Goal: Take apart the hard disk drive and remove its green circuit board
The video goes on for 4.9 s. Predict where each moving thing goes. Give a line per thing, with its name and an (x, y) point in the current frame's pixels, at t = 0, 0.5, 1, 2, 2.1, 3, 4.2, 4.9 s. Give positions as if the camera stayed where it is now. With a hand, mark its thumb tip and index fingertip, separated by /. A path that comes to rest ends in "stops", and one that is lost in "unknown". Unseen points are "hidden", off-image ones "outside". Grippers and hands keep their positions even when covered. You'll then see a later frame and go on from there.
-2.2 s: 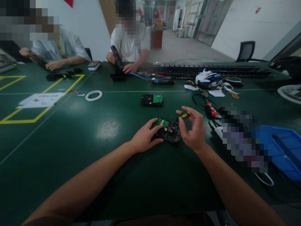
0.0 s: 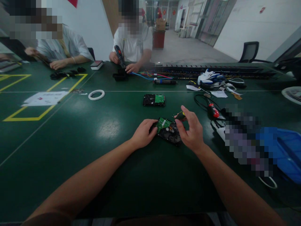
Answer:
yellow and black screwdriver: (179, 117) (179, 117) (178, 116) (175, 127) (174, 128) (195, 111) (170, 114) (147, 126)
left hand: (156, 128)/(158, 121) (157, 128)/(159, 121) (157, 128)/(159, 121) (159, 132)/(162, 123) (159, 132)/(162, 123) (164, 140)/(165, 125) (177, 115)/(176, 108) (152, 134)/(153, 136)
right hand: (178, 121)/(181, 106) (176, 120)/(180, 105) (176, 119)/(179, 105) (174, 127)/(171, 124) (173, 128)/(170, 125) (188, 115)/(194, 102) (174, 121)/(175, 114) (180, 123)/(183, 129)

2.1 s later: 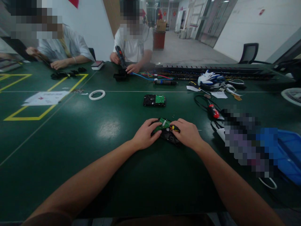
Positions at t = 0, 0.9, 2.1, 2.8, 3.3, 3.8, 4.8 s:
yellow and black screwdriver: (175, 128) (195, 111) (171, 114) (147, 126) (133, 133) (140, 129) (153, 121)
left hand: (160, 132)/(162, 123) (164, 140)/(165, 125) (178, 115)/(177, 108) (152, 134)/(154, 136) (153, 124)/(155, 125) (160, 127)/(158, 125) (165, 135)/(164, 119)
right hand: (174, 128)/(171, 126) (189, 115)/(195, 102) (175, 121)/(176, 114) (181, 123)/(183, 129) (177, 130)/(179, 137) (174, 129)/(173, 130) (177, 124)/(171, 122)

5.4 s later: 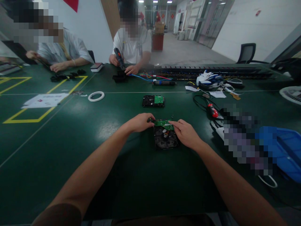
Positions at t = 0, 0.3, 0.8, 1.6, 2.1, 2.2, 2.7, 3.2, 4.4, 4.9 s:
black hard disk drive with green circuit board: (166, 134) (166, 134) (166, 135) (166, 134) (165, 132) (165, 134) (168, 134) (168, 134) (161, 126) (158, 126)
yellow and black screwdriver: (149, 121) (149, 119) (149, 118) (150, 120) (146, 130) (145, 132) (139, 145) (139, 145) hidden hidden
left hand: (154, 123)/(155, 120) (153, 121)/(155, 120) (154, 120)/(155, 120) (159, 122)/(155, 120) (163, 124)/(157, 116) (166, 128)/(156, 116) (179, 154)/(165, 124) (182, 152)/(168, 125) (150, 137)/(158, 117) (149, 136)/(156, 120)
right hand: (175, 126)/(169, 121) (175, 126)/(168, 121) (173, 126)/(168, 121) (174, 125)/(170, 118) (175, 125)/(170, 119) (175, 126)/(171, 120) (177, 126)/(173, 121) (177, 126)/(173, 120) (179, 123)/(179, 122) (167, 128)/(165, 128)

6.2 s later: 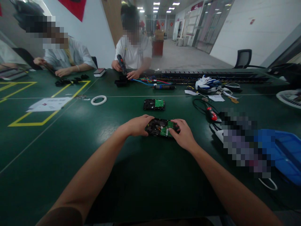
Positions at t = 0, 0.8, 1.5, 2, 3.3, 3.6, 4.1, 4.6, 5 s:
yellow and black screwdriver: hidden (150, 106) (154, 110) (154, 111) (159, 116) (159, 114) (161, 118) stops
left hand: (148, 134)/(156, 118) (157, 111)/(157, 100) (161, 114)/(161, 103) (162, 115)/(163, 105) (161, 109)/(164, 109) (166, 111)/(165, 111) (163, 110)/(164, 108) (165, 110)/(166, 111) (163, 109)/(166, 112)
right hand: (170, 128)/(171, 121) (169, 128)/(172, 120) (169, 128)/(170, 121) (169, 128)/(170, 121) (169, 131)/(167, 126) (168, 133)/(167, 126) (169, 131)/(167, 125) (170, 130)/(167, 125) (170, 129)/(170, 119)

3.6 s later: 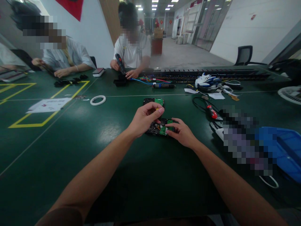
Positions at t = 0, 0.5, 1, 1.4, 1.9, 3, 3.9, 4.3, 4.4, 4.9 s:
left hand: (164, 110)/(163, 110) (161, 109)/(163, 107) (163, 110)/(164, 111) (161, 108)/(165, 111) (161, 108)/(165, 111) (163, 110)/(163, 110) (159, 108)/(164, 110) stops
right hand: (167, 132)/(166, 126) (169, 130)/(167, 124) (170, 129)/(167, 124) (169, 129)/(169, 119) (169, 128)/(171, 119) (168, 127)/(172, 117) stops

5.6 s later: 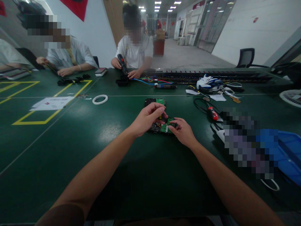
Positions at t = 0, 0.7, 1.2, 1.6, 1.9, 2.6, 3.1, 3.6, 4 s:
yellow and black screwdriver: (160, 117) (159, 116) (161, 115) (161, 115) (161, 115) (160, 113) (163, 110) (160, 109) (160, 110)
left hand: (164, 108)/(165, 109) (162, 108)/(165, 108) (162, 109)/(166, 109) (162, 109)/(166, 109) (162, 109)/(166, 109) (160, 107)/(164, 108) (165, 104)/(167, 103) (163, 105)/(167, 104) (163, 106)/(169, 105)
right hand: (170, 126)/(170, 123) (170, 126)/(170, 123) (170, 127)/(169, 124) (169, 133)/(167, 126) (168, 137)/(167, 127) (165, 134)/(167, 125) (165, 132)/(166, 123) (168, 132)/(166, 125) (168, 132)/(167, 124)

